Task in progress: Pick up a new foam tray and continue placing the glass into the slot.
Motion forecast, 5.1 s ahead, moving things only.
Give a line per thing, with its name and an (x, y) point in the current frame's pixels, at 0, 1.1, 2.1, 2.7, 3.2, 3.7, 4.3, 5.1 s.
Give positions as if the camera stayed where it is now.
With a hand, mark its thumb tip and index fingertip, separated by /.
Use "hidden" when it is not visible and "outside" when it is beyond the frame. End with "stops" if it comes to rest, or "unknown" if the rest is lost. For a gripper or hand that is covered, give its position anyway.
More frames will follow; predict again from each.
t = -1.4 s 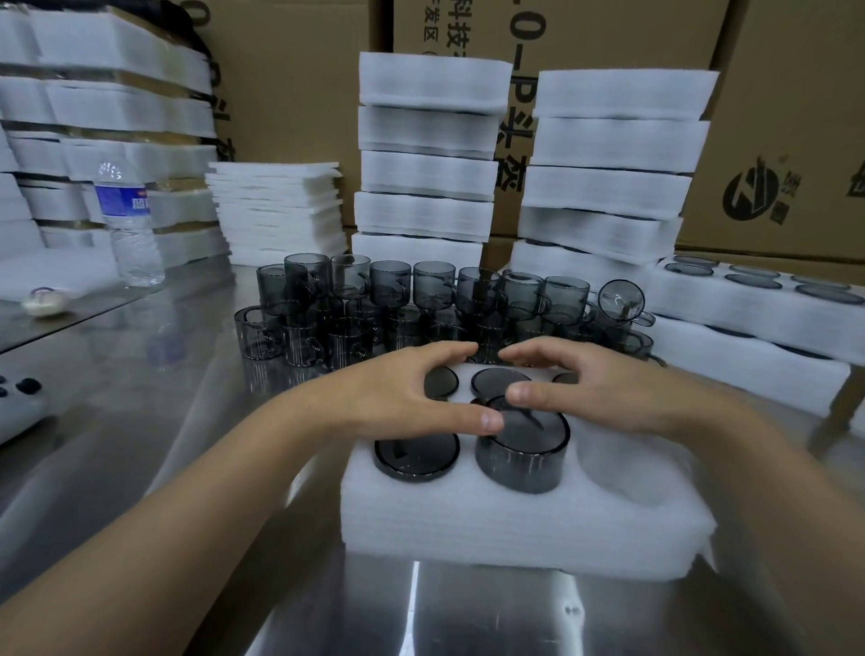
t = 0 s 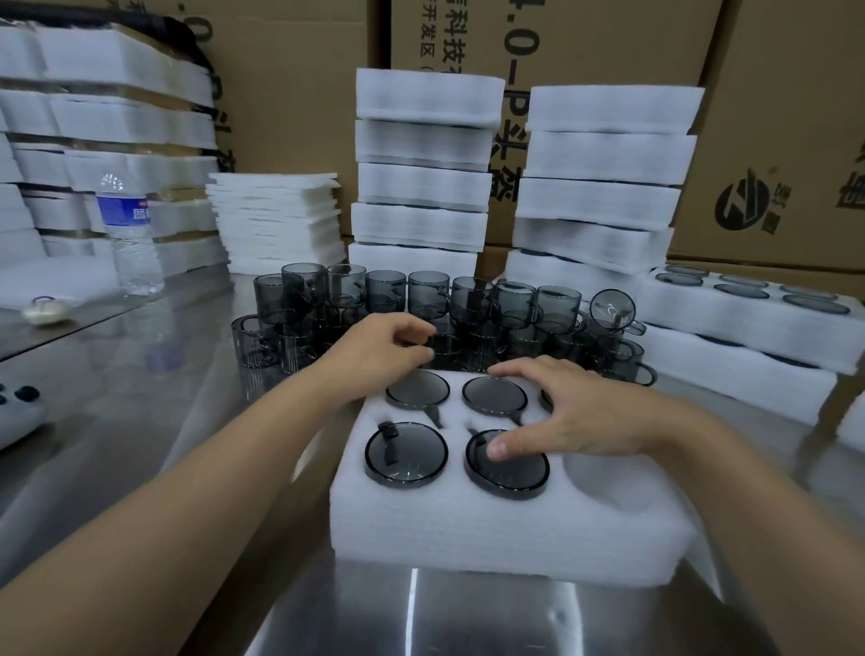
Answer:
smoky gray glass mug: hidden (538, 306) (542, 324) (545, 326) (548, 344) (582, 395) (620, 449) (616, 454)
left hand: (432, 348)/(440, 330) (508, 353)/(519, 331) (535, 396)/(539, 283) (514, 368)/(529, 280) (492, 343)/(496, 332) (537, 364)/(554, 345) (590, 398)/(545, 330) (592, 438)/(539, 371)
right hand: (490, 454)/(476, 369) (573, 302)/(578, 308) (576, 330)/(576, 311) (570, 336)/(567, 314) (550, 362)/(542, 298) (593, 416)/(538, 336) (647, 496)/(571, 410) (581, 354)/(539, 355)

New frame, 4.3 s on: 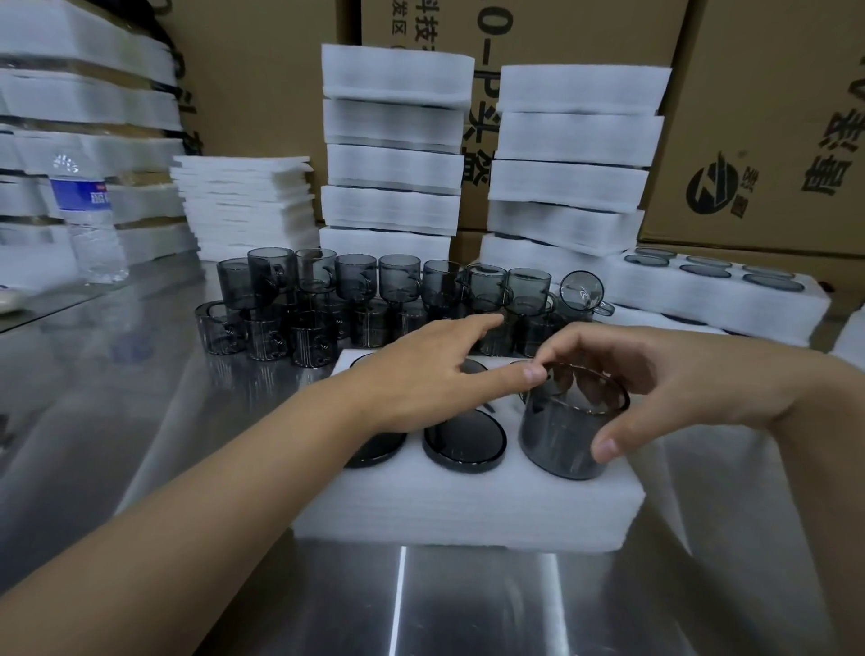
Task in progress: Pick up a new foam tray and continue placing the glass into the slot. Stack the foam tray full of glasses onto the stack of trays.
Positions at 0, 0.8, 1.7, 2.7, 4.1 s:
white foam tray: (468, 461) (468, 461) (468, 461) (647, 229) (731, 230)
smoky gray glass mug: (465, 440) (465, 440) (465, 440) (656, 210) (741, 215)
smoky gray glass mug: (570, 421) (571, 428) (565, 451) (782, 192) (819, 216)
left hand: (544, 373)/(509, 309) (546, 412)/(504, 350) (529, 432)/(505, 351) (557, 263)/(561, 212) (638, 214)/(654, 211)
right hand: (594, 464)/(526, 385) (535, 329)/(501, 334) (513, 380)/(513, 336) (750, 267)/(762, 229) (804, 243)/(823, 234)

